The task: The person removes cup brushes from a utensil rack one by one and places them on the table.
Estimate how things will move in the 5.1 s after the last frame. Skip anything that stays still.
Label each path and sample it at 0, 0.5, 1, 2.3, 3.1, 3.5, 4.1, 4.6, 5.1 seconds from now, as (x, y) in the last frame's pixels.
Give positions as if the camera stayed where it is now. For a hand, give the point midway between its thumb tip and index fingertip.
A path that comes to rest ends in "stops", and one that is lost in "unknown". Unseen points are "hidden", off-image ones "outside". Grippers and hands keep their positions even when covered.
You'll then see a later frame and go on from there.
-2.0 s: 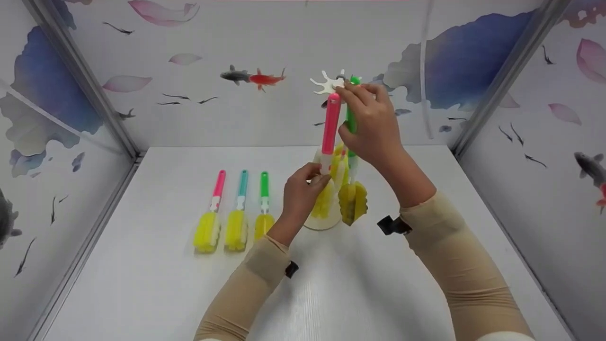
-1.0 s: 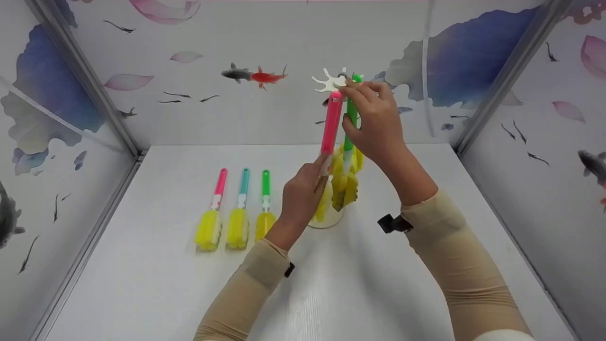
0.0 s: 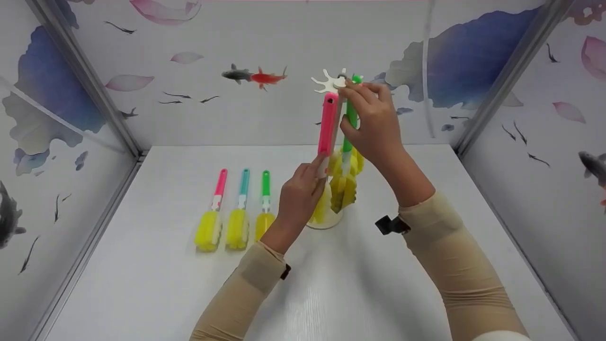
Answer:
pink-handled yellow sponge cup brush: (323, 165) (326, 164) (320, 175) (305, 193) (296, 196) (295, 198) (292, 204) (293, 203) (292, 211)
left hand: (330, 167) (321, 168) (317, 175) (308, 190) (303, 192) (304, 197) (299, 203) (298, 201) (302, 194)

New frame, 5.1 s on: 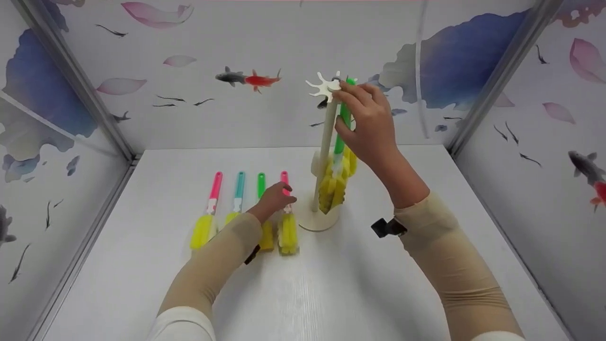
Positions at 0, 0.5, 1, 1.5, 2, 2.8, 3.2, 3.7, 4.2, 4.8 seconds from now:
left hand: (298, 196) (295, 188) (300, 183) (305, 168) (304, 151) (323, 121) (329, 110) (340, 99) (342, 93) (340, 93)
right hand: (339, 106) (341, 104) (369, 105) (368, 132) (360, 152) (347, 170) (343, 170) stops

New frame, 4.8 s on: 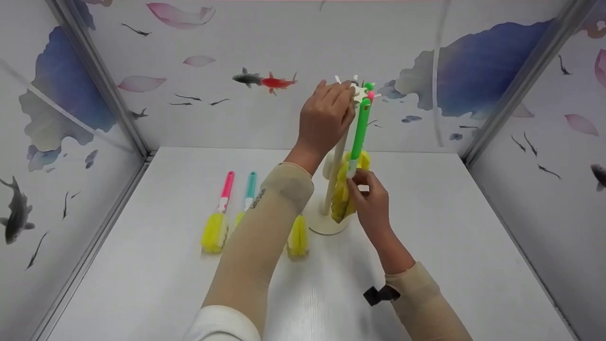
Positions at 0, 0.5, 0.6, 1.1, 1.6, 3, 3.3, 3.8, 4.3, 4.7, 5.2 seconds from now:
green-handled dark yellow sponge cup brush: (352, 167) (356, 168) (360, 169) (368, 181) (376, 188) (369, 209) (364, 212) stops
right hand: (353, 177) (358, 179) (360, 180) (368, 192) (378, 198) (374, 212) (371, 216) (369, 219) (369, 218) (373, 209) (373, 191)

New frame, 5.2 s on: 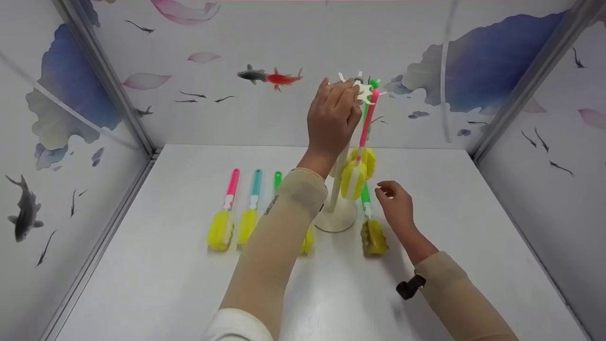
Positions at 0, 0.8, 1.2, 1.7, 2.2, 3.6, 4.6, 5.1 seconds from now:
pink-handled yellow and white sponge cup brush: (360, 154) (360, 154) (359, 155) (361, 156) (363, 157) (388, 161) (401, 182) (403, 193)
right hand: (380, 188) (367, 164) (362, 157) (362, 158) (364, 158) (388, 166) (403, 185) (406, 197)

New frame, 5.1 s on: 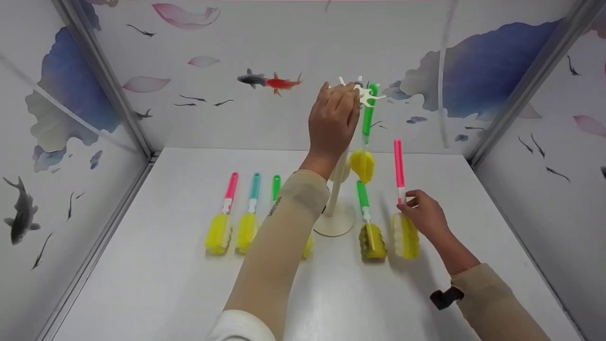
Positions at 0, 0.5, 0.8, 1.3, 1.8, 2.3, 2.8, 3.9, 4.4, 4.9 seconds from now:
pink-handled yellow and white sponge cup brush: (401, 197) (398, 204) (396, 206) (393, 208) (392, 211) (389, 215) stops
right hand: (405, 201) (402, 209) (400, 210) (397, 212) (396, 215) (394, 218) (394, 219) (382, 168) (370, 150) (365, 151)

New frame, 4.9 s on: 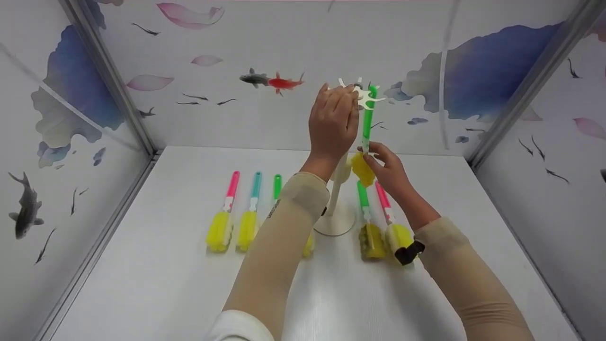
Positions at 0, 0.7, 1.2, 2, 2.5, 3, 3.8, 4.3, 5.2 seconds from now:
green-handled yellow sponge cup brush: (365, 145) (369, 148) (376, 145) (390, 159) (403, 170) (414, 181) (419, 197) (418, 209) (414, 217)
right hand: (365, 151) (369, 157) (375, 155) (391, 169) (405, 179) (418, 191) (425, 207) (424, 218) (422, 224)

